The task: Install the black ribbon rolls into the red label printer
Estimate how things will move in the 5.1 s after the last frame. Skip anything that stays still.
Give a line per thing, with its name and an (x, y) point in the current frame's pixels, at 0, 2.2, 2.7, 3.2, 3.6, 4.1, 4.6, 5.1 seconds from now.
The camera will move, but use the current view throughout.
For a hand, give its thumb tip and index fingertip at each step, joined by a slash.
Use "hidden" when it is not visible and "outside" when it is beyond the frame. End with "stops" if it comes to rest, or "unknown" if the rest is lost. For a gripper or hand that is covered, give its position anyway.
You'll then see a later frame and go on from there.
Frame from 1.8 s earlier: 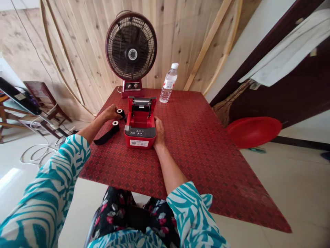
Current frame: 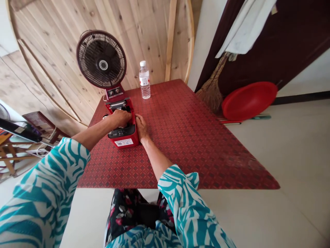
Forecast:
left hand: (128, 126)/(128, 123) (122, 141)/(118, 129) (122, 141)/(111, 122) (116, 135)/(117, 134) (122, 142)/(114, 123) (120, 141)/(116, 127) (111, 131)/(113, 126) (112, 130)/(116, 124)
right hand: (137, 117)/(133, 115) (138, 102)/(131, 108) unknown

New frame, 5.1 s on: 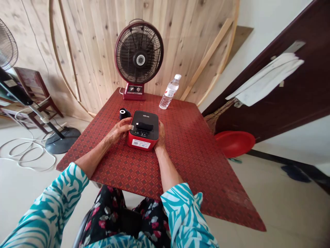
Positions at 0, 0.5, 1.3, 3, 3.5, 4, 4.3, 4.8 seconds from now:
black ribbon roll: (123, 114) (123, 114) (123, 114) (123, 114) (123, 114) (122, 113) (122, 102) (139, 119)

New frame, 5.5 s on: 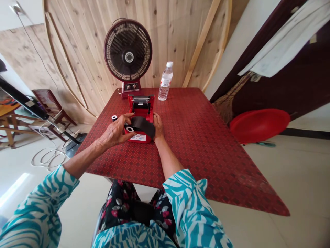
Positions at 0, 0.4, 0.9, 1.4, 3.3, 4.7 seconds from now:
black ribbon roll: (131, 127) (132, 127) (140, 115) (140, 114) hidden hidden
left hand: (133, 133)/(130, 125) (130, 131)/(134, 116) (143, 120)/(139, 111) (138, 122)/(135, 119) (138, 137)/(133, 119) (128, 122)/(127, 118)

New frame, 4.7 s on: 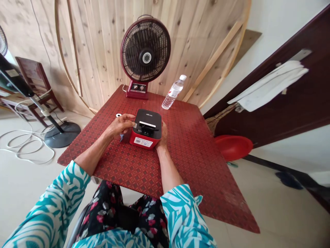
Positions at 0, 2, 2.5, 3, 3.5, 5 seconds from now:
black ribbon roll: hidden hidden (147, 120) (123, 101) (122, 109) (124, 109)

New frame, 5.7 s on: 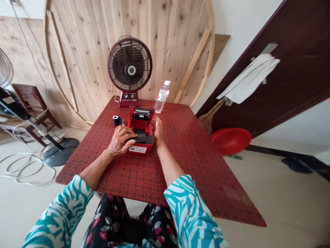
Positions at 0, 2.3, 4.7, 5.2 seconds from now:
black ribbon roll: hidden hidden (103, 110) (110, 112)
left hand: (135, 141)/(138, 137) (127, 134)/(128, 127) (106, 106)/(101, 105) unknown
right hand: (159, 118)/(154, 115) (151, 129)/(148, 126) stops

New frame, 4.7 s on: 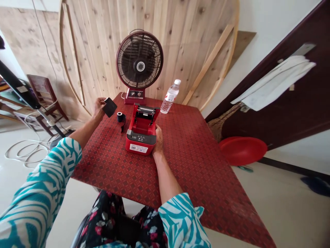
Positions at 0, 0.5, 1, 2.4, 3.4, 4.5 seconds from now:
black ribbon roll: (107, 105) (114, 109) (120, 112) stops
right hand: (158, 129)/(153, 124) (157, 129)/(152, 125) (158, 129)/(152, 125) (157, 128)/(152, 123) (165, 122)/(155, 123) (157, 128)/(153, 125)

